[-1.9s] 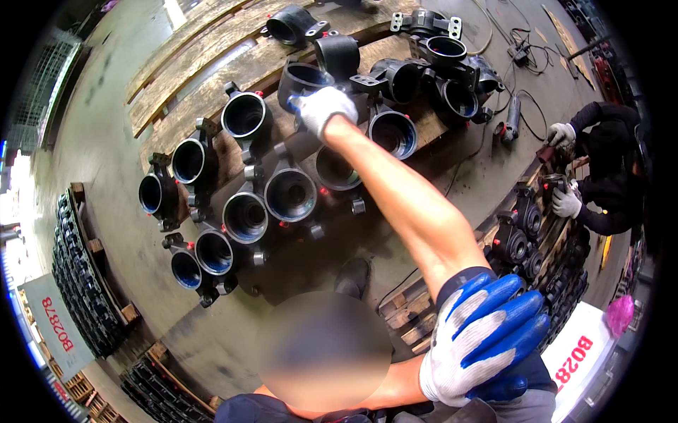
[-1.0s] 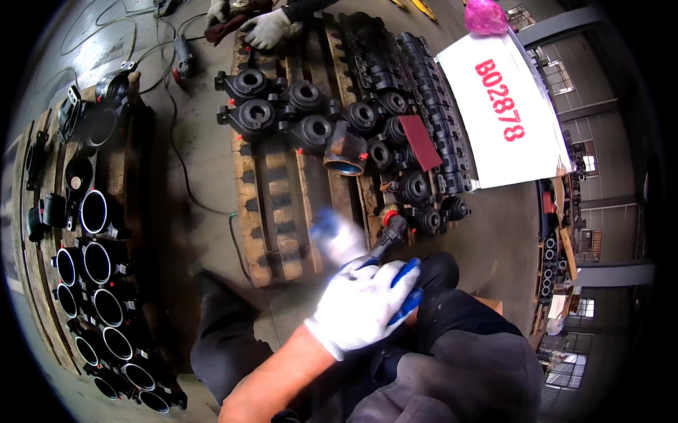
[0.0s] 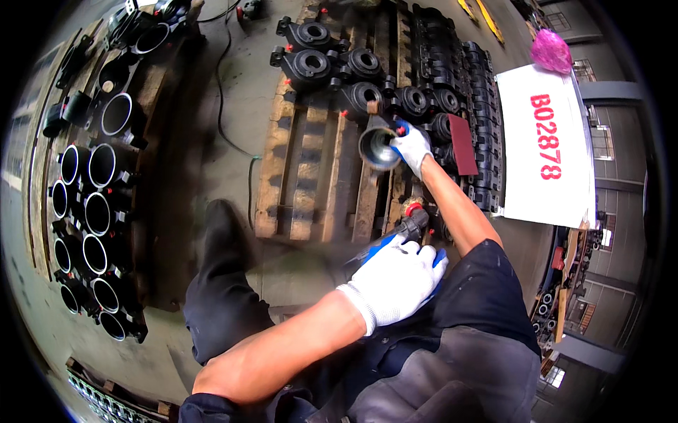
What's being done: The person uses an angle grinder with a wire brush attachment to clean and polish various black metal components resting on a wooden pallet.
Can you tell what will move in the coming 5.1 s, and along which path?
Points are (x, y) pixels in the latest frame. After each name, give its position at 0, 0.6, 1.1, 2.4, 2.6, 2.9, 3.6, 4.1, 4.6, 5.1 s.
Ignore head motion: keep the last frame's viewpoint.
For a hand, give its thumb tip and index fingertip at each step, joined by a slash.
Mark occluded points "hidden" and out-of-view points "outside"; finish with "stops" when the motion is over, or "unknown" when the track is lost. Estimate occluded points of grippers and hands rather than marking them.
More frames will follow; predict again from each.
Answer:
rusty metal housing with red plug: (380, 147) (325, 190) (332, 199) (329, 200) (331, 201) stops
left hand: (426, 282)/(434, 262) (432, 277)/(435, 261) (437, 287)/(443, 273) (431, 291)/(438, 281) (429, 291)/(436, 281) (431, 291)/(437, 281) (432, 294)/(438, 284) (430, 295)/(438, 285) (430, 295)/(436, 286) (420, 303)/(427, 292)
right hand: (391, 145)/(394, 131) (329, 186)/(327, 168) (353, 222)/(367, 199) (343, 227)/(348, 222) stops

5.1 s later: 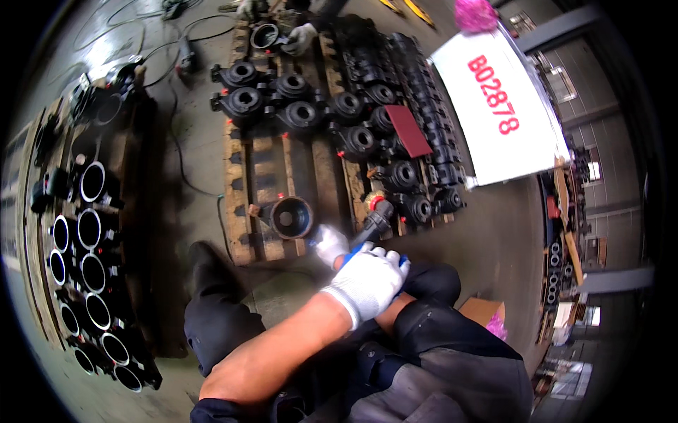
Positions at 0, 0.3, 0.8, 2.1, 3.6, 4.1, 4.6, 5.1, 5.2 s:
angle grinder with wire brush: (371, 229) (371, 229) (365, 235) (391, 244) (393, 236) (342, 244) (325, 245) (331, 261) (335, 261)
left hand: (391, 280)/(396, 268) (391, 291)/(391, 279) (382, 292)/(380, 282) (387, 231)/(381, 220) (376, 204)/(382, 217) (339, 231)/(340, 237) (315, 229)/(318, 236) (317, 253)/(323, 256) (328, 258)/(330, 262)
right hand: (314, 238)/(317, 233) (319, 241)/(327, 225) (352, 231)/(368, 229) (376, 263)/(369, 216) (382, 244)/(374, 213) (341, 232)/(329, 230) (311, 240)/(309, 227) (321, 267)/(317, 247) (327, 272)/(325, 250)

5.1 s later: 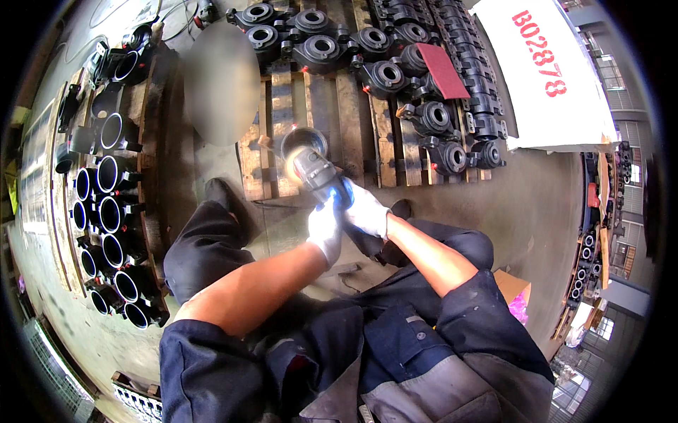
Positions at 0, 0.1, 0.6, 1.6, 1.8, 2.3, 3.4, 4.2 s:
angle grinder with wire brush: (337, 196) (343, 197) (343, 178) (322, 218) (320, 216) (308, 203) (326, 165) (315, 167)
left hand: (330, 190)/(339, 195) (343, 197)/(348, 203) (344, 168)/(348, 173) (333, 214)/(336, 221) (326, 211)/(329, 224) (312, 199)/(317, 202) (301, 142)/(325, 150) (307, 158)/(323, 166)
right hand: (330, 204)/(330, 182) (338, 211)/(339, 187) (338, 182)/(341, 165) (321, 232)/(321, 202) (315, 228)/(315, 204) (305, 213)/(306, 189) (312, 169)/(309, 148) (306, 167)/(304, 159)

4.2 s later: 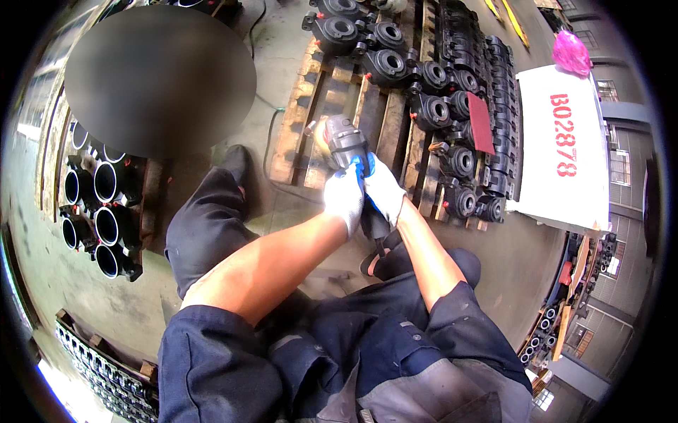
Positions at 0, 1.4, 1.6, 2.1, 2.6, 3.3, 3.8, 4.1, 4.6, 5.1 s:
angle grinder with wire brush: (358, 170) (382, 231) (389, 245) (373, 239) (382, 227) (379, 204) (363, 188) (360, 190) (360, 191) (367, 186)
left hand: (356, 159)/(364, 172) (386, 231)/(380, 237) (394, 242)/(384, 249) (377, 238)/(372, 250) (391, 227)/(382, 233) (388, 205)/(382, 205) (375, 188)/(367, 182) (370, 190)/(364, 187) (371, 194)/(364, 193) (370, 182)/(367, 186)
right hand: (350, 167)/(349, 159) (373, 239)/(382, 221) (381, 249)/(387, 236) (371, 249)/(380, 228) (378, 231)/(379, 219) (379, 204)/(378, 189) (359, 194)/(370, 174) (359, 194)/(366, 178) (361, 197)/(369, 180) (362, 190)/(361, 178)

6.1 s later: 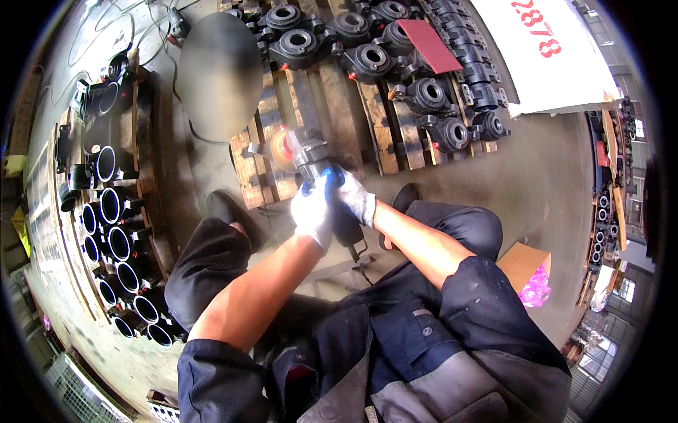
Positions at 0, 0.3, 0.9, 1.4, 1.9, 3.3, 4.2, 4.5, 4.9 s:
angle grinder with wire brush: (326, 187) (332, 179) (341, 174) (332, 181) (329, 177) (332, 168) (421, 137) (441, 121) (465, 124)
left hand: (327, 173)/(327, 178) (337, 175)/(338, 175) (351, 171)/(344, 170) (343, 178)/(341, 178) (335, 174)/(343, 176) (335, 166)/(336, 171) (364, 189)/(361, 185) (344, 172)/(339, 179) (333, 155)/(334, 165)
right hand: (317, 188)/(315, 169) (330, 188)/(327, 167) (348, 163)/(334, 164) (334, 180)/(331, 163) (333, 178)/(327, 163) (333, 160)/(323, 154) (412, 145)/(410, 126) (444, 119)/(433, 101) (471, 128)/(458, 110)

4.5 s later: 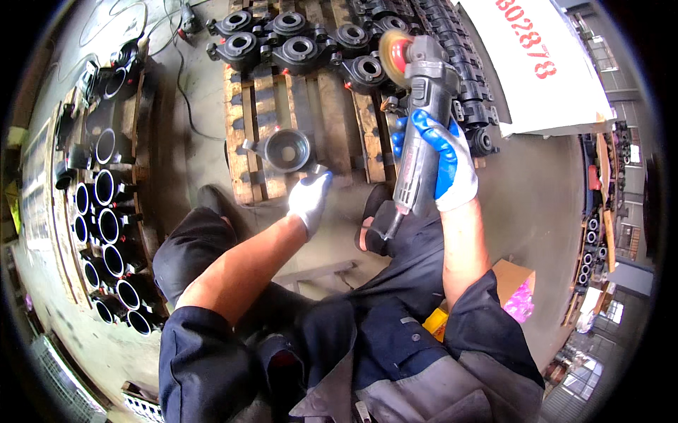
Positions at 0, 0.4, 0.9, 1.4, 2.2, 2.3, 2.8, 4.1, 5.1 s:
rusty metal housing with red plug: (286, 150) (279, 155) (269, 178) (271, 178) (271, 179) (271, 180) (279, 156) (277, 144) (286, 157)
angle grinder with wire brush: (423, 127) (446, 131) (448, 132) (438, 126) (440, 129) (439, 129) (441, 131) (436, 127) (432, 138)
left hand: (332, 175)/(326, 183) (323, 160)/(323, 170) (306, 192)/(314, 187) (310, 193)/(316, 185) (308, 195)/(315, 186) (306, 196)/(316, 189) (323, 163)/(324, 172) (298, 140)/(304, 144) (305, 170)/(303, 173)
right hand: (425, 124)/(417, 108) (451, 133)/(440, 118) (452, 136)/(440, 122) (443, 131)/(432, 119) (443, 133)/(432, 121) (442, 133)/(432, 120) (446, 135)/(435, 120) (441, 131)/(430, 120) (431, 143)/(421, 125)

